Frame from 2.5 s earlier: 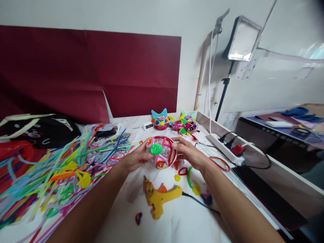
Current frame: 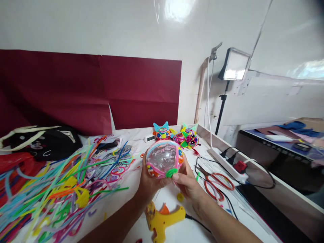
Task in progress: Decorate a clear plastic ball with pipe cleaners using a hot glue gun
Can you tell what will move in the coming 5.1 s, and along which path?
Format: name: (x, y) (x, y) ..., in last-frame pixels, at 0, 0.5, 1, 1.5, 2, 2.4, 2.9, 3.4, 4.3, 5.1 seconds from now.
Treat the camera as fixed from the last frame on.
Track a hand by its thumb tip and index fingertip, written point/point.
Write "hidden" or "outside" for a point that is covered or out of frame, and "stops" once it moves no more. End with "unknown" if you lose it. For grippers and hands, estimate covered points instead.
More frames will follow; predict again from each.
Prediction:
clear plastic ball decorated with pipe cleaners: (164, 159) (165, 159) (162, 162) (154, 174) (155, 176) stops
left hand: (171, 178)/(151, 150) (171, 178)/(149, 144) (167, 180)/(151, 148) (155, 190)/(146, 163) (152, 191)/(147, 163) (153, 191)/(150, 166) (153, 191)/(148, 165) (153, 192)/(146, 164) (132, 169)/(135, 174) (134, 169)/(137, 174)
right hand: (171, 176)/(173, 146) (173, 178)/(174, 145) (168, 179)/(171, 148) (157, 193)/(162, 162) (155, 193)/(161, 164) (156, 194)/(161, 166) (157, 195)/(161, 165) (157, 194)/(163, 163) (173, 165)/(172, 162) (181, 161)/(174, 159)

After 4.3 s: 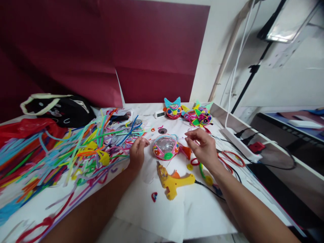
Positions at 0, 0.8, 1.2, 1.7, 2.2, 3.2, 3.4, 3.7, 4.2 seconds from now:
left hand: (144, 139)/(147, 144) (146, 140)/(149, 144) (145, 139)/(148, 142) (141, 138)/(144, 140) (144, 139)/(141, 139) (144, 142)/(139, 148) stops
right hand: (187, 138)/(186, 136) (195, 135)/(188, 133) (197, 133)/(192, 132) (197, 132)/(196, 132) (204, 133)/(199, 132) (199, 137)/(195, 139) (197, 137)/(194, 139) (199, 137)/(194, 138) (196, 138)/(191, 137)

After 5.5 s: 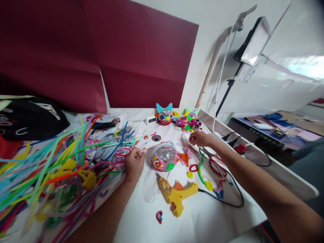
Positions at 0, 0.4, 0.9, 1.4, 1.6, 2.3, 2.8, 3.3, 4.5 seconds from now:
pink pipe cleaner triangle: (189, 150) (189, 150) (189, 150) (192, 145) (198, 142) (195, 140) (168, 136) (164, 132) (210, 128)
left hand: (143, 153)/(139, 158) (144, 152)/(139, 158) (144, 152)/(140, 158) (144, 153)/(140, 158) (145, 152)/(140, 158) (146, 152)/(141, 156) (145, 155)/(145, 155) (125, 148)/(120, 148) (119, 157)/(118, 154)
right hand: (188, 143)/(187, 140) (192, 153)/(189, 149) (192, 153)/(189, 152) (193, 149)/(197, 146) (196, 144)/(197, 143) (198, 143)/(198, 141) (170, 142)/(172, 138) (167, 136)/(170, 135) (207, 132)/(202, 130)

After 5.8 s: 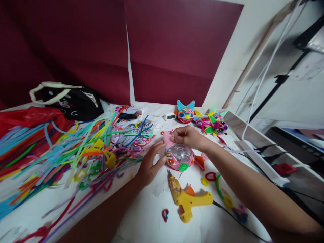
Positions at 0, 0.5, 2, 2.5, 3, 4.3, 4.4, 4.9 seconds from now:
pink pipe cleaner triangle: (169, 139) (169, 140) (166, 140) (164, 138) (162, 138) (160, 137) (160, 137) (157, 137)
orange pipe cleaner triangle: (199, 161) (199, 161) (199, 159) (210, 153) (208, 160) stops
left hand: (165, 157)/(166, 146) (163, 155)/(166, 144) (162, 152)/(164, 144) (159, 150)/(162, 141) (159, 148)/(160, 140) (161, 150)/(159, 140) (161, 149)/(158, 140) (159, 149)/(156, 141)
right hand: (169, 140)/(177, 142) (176, 134)/(179, 138) (205, 162)/(196, 155) (211, 157)/(208, 155) (195, 187)/(192, 188) (198, 178)/(198, 165) (191, 172)/(196, 142) (180, 167)/(176, 135)

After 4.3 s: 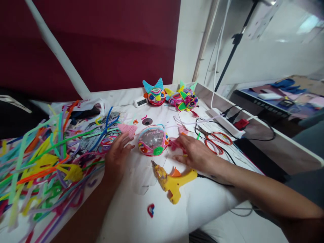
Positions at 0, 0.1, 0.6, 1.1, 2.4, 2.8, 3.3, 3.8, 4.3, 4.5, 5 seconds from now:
clear plastic ball decorated with pipe cleaners: (153, 141) (153, 141) (152, 142) (180, 109) (148, 142) stops
pink pipe cleaner triangle: (127, 130) (127, 130) (125, 131) (135, 138) (134, 144) (134, 139) (132, 139) (130, 139) (127, 143) stops
orange pipe cleaner triangle: (183, 133) (183, 133) (183, 133) (183, 133) (183, 133) (184, 138) (183, 125) (178, 126) (166, 142) (153, 151) (146, 157)
left hand: (131, 144)/(128, 133) (130, 144)/(127, 134) (129, 144)/(125, 135) (134, 146)/(136, 141) (132, 153)/(136, 138) (133, 149)/(134, 135) (134, 147)/(133, 134) (132, 147)/(130, 135) (125, 147)/(127, 140) (143, 158)/(143, 148) (143, 162)/(143, 163)
right hand: (174, 158)/(174, 145) (166, 156)/(166, 125) (155, 154)/(143, 123) (177, 126)/(180, 82) (174, 129)/(172, 128) (188, 141)/(181, 137) (187, 125)/(187, 125) (184, 132)/(185, 126) (173, 150)/(175, 141) (162, 162)/(164, 150) (150, 169)/(153, 163)

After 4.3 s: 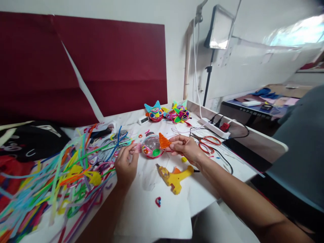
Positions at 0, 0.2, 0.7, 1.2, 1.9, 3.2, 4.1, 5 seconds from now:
orange pipe cleaner triangle: (164, 142) (155, 147) (151, 153) (157, 166) (157, 168) (157, 160) (154, 166) (152, 169)
left hand: (136, 150)/(137, 145) (149, 155)/(149, 150) (149, 157)/(149, 160) (150, 166)/(152, 167) (151, 167)/(153, 170) (154, 160)/(155, 164) (153, 158)/(153, 164) (148, 158)/(147, 167)
right hand: (169, 147)/(171, 141) (162, 154)/(163, 147) (154, 158)/(156, 157) (158, 160)/(155, 158) (159, 169)/(158, 156) (159, 158)/(163, 165) (154, 165)/(160, 170) (154, 168)/(157, 170)

